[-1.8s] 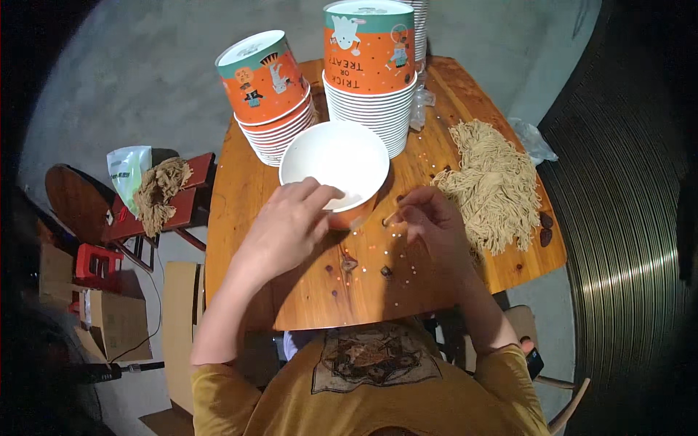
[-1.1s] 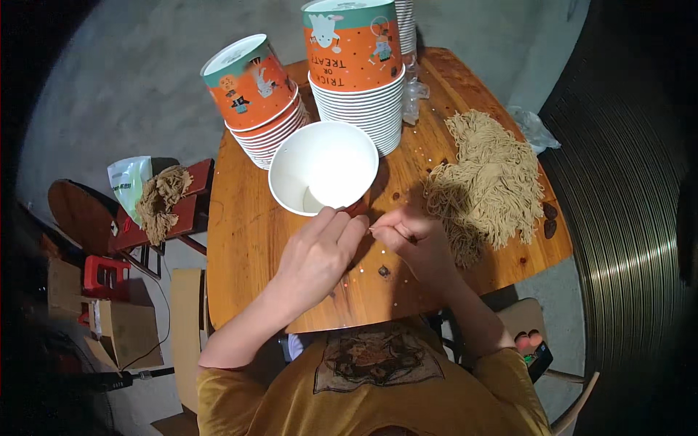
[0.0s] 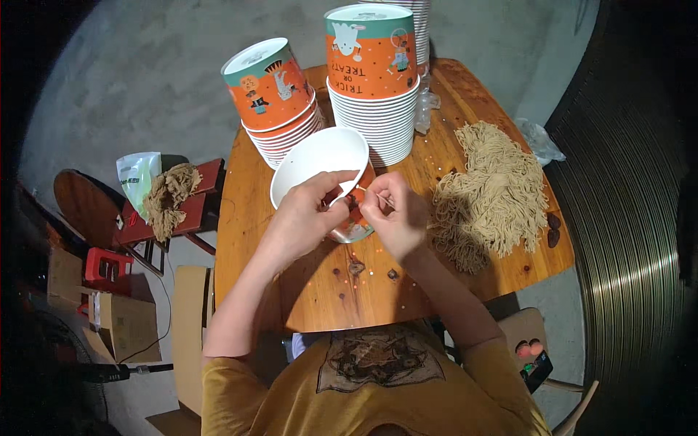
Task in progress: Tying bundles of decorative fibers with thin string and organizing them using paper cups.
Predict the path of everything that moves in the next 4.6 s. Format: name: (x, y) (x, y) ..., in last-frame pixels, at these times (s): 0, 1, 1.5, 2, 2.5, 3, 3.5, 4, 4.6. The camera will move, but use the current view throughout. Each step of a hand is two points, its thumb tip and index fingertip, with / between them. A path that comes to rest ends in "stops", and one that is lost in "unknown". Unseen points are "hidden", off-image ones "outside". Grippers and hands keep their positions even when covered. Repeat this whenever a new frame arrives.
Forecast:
orange paper bucket with white interior: (324, 180) (332, 183) (336, 181) stops
thin piece of tan twine: (371, 193) (383, 197) (384, 171) (388, 183) (394, 173) (394, 172) (386, 188) (397, 185) (402, 184)
left hand: (340, 205)/(349, 179) (359, 161)/(355, 163) (382, 171)/(380, 175) (384, 182)/(386, 186) (386, 177)/(389, 180) (387, 176)/(390, 181) (387, 180)/(391, 178) (385, 191)/(389, 177) (382, 186)/(385, 171)
right hand: (365, 201)/(375, 191) (394, 208)/(397, 208) (385, 171)/(385, 171) (390, 168)/(393, 170) (397, 180)/(402, 186) (399, 180)/(403, 185) (385, 193)/(392, 192) (404, 180)/(406, 182) (391, 184)/(399, 180)

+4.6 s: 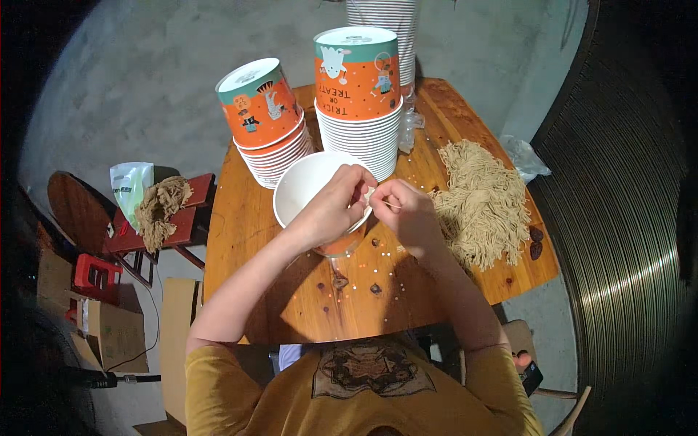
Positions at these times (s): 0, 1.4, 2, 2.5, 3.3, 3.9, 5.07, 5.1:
thin piece of tan twine: (384, 202) (372, 199) (372, 200) (371, 195) (372, 198) (376, 205) (380, 192) (380, 192)
left hand: (365, 204)/(368, 190) (366, 207)/(362, 185) (364, 207)/(363, 187) (366, 204)/(366, 188) (364, 199)/(366, 191) (369, 202)/(367, 202) (380, 206)/(382, 208) (380, 206)/(382, 208)
right hand: (373, 202)/(381, 198) (377, 202)/(381, 199) (374, 204)/(380, 198) (375, 203)/(377, 196) (375, 201)/(378, 199) (377, 197)/(377, 203) (385, 185)/(384, 181) (386, 187)/(385, 183)

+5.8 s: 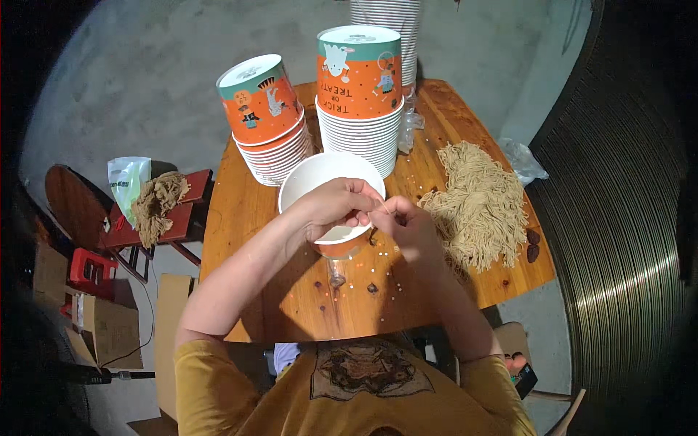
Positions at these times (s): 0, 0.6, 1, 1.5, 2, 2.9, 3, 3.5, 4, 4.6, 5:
thin piece of tan twine: (376, 213) (376, 206) (380, 197) (385, 199) (383, 201) (379, 201) (379, 200) (383, 199) (376, 199) (380, 203) (385, 206)
left hand: (375, 206)/(379, 205) (372, 202)/(374, 195) (368, 206)/(372, 193) (371, 206)/(371, 195) (367, 202)/(362, 199) (373, 211)/(369, 194) (372, 210)/(369, 193) (368, 206)/(367, 189) (372, 201)/(364, 189) (372, 201)/(366, 192) (373, 203)/(368, 193)
right hand: (375, 216)/(378, 218) (386, 208)/(378, 210) (389, 196)/(387, 199) (380, 202)/(386, 202) (378, 207)/(384, 201) (379, 202)/(383, 203) (378, 202)/(382, 204) (379, 202)/(385, 199) (382, 208)/(382, 196) (384, 200)/(383, 205) (389, 195)/(387, 205)

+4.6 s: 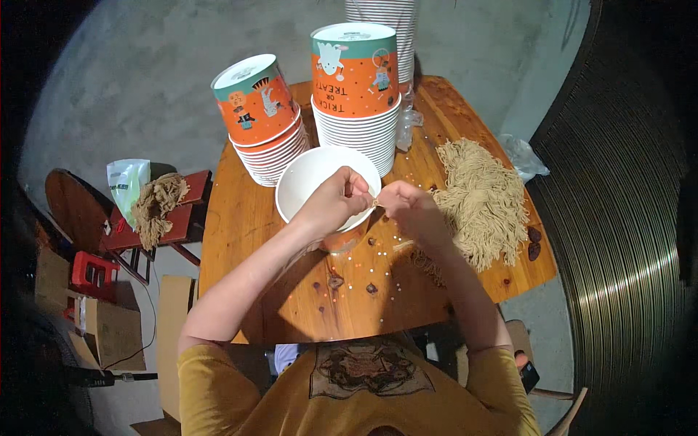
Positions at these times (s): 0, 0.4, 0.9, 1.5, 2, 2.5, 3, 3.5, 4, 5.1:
right hand: (380, 200)/(380, 204) (386, 195)/(384, 205) (378, 200)/(380, 204) (379, 204)/(378, 205) (368, 210)/(376, 203) (377, 210)/(382, 197) stops

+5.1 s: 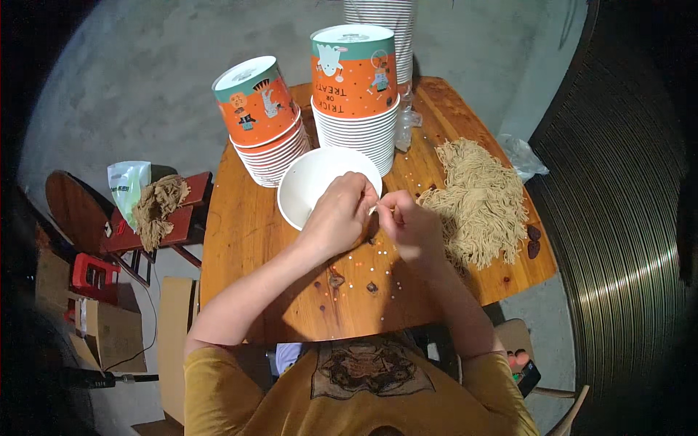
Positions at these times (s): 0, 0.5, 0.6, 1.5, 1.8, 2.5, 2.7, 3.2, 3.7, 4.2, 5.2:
orange paper bucket with white interior: (329, 196) (327, 193) (337, 197) (334, 192) (339, 195) (338, 194) (341, 195) (330, 190) (322, 189) (307, 189) (302, 191)
thin piece of tan twine: (375, 208) (375, 197) (367, 199) (337, 187) (337, 197) (344, 199) (343, 199) (358, 162) (383, 177) (334, 176) (312, 176)
left hand: (370, 199)/(364, 196) (342, 236)/(338, 223) (323, 241)/(327, 229) (332, 204)/(327, 203) (321, 219)/(318, 218) (324, 232)/(322, 221) (319, 232)/(319, 220) (279, 186)/(284, 180) (314, 187)/(315, 178) (312, 209)/(325, 184) (315, 218)/(329, 179)
right hand: (380, 211)/(388, 202) (389, 185)/(383, 182) (372, 178)/(366, 175) (344, 176)/(342, 173) (345, 171)/(343, 165) (354, 176)/(352, 174) (357, 179)/(356, 179) (443, 159)/(431, 148) (469, 168)/(456, 166) (376, 191)/(366, 191) (350, 202)/(353, 207)

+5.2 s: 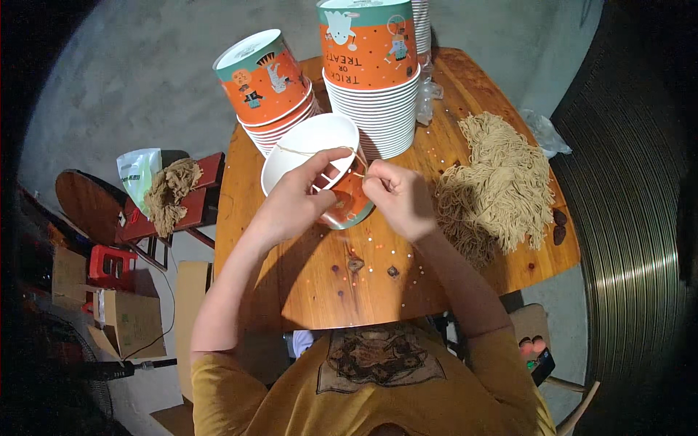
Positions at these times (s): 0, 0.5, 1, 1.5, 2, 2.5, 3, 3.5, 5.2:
orange paper bucket with white interior: (316, 170) (316, 171) (331, 172) (340, 174) (344, 176) (345, 175) (346, 176) (347, 177) (343, 183)
thin piece of tan twine: (327, 154) (325, 154) (333, 160) (383, 167) (387, 171) (396, 170) (401, 168) (392, 178) (396, 179)
left hand: (332, 199)/(346, 157) (331, 203)/(349, 160) (367, 181)/(371, 176) (367, 166)/(365, 170) (391, 171)/(388, 170) (391, 175)/(393, 179) (392, 174)/(396, 176) (390, 173)/(393, 170) (384, 191)/(380, 175)
right hand: (370, 181)/(373, 187) (361, 182)/(368, 183) (377, 185)/(379, 185) (406, 182)/(408, 187) (388, 158)/(388, 161) (396, 157)/(397, 161) (400, 186)/(406, 189) (390, 190)/(393, 191) (403, 178)/(395, 182)

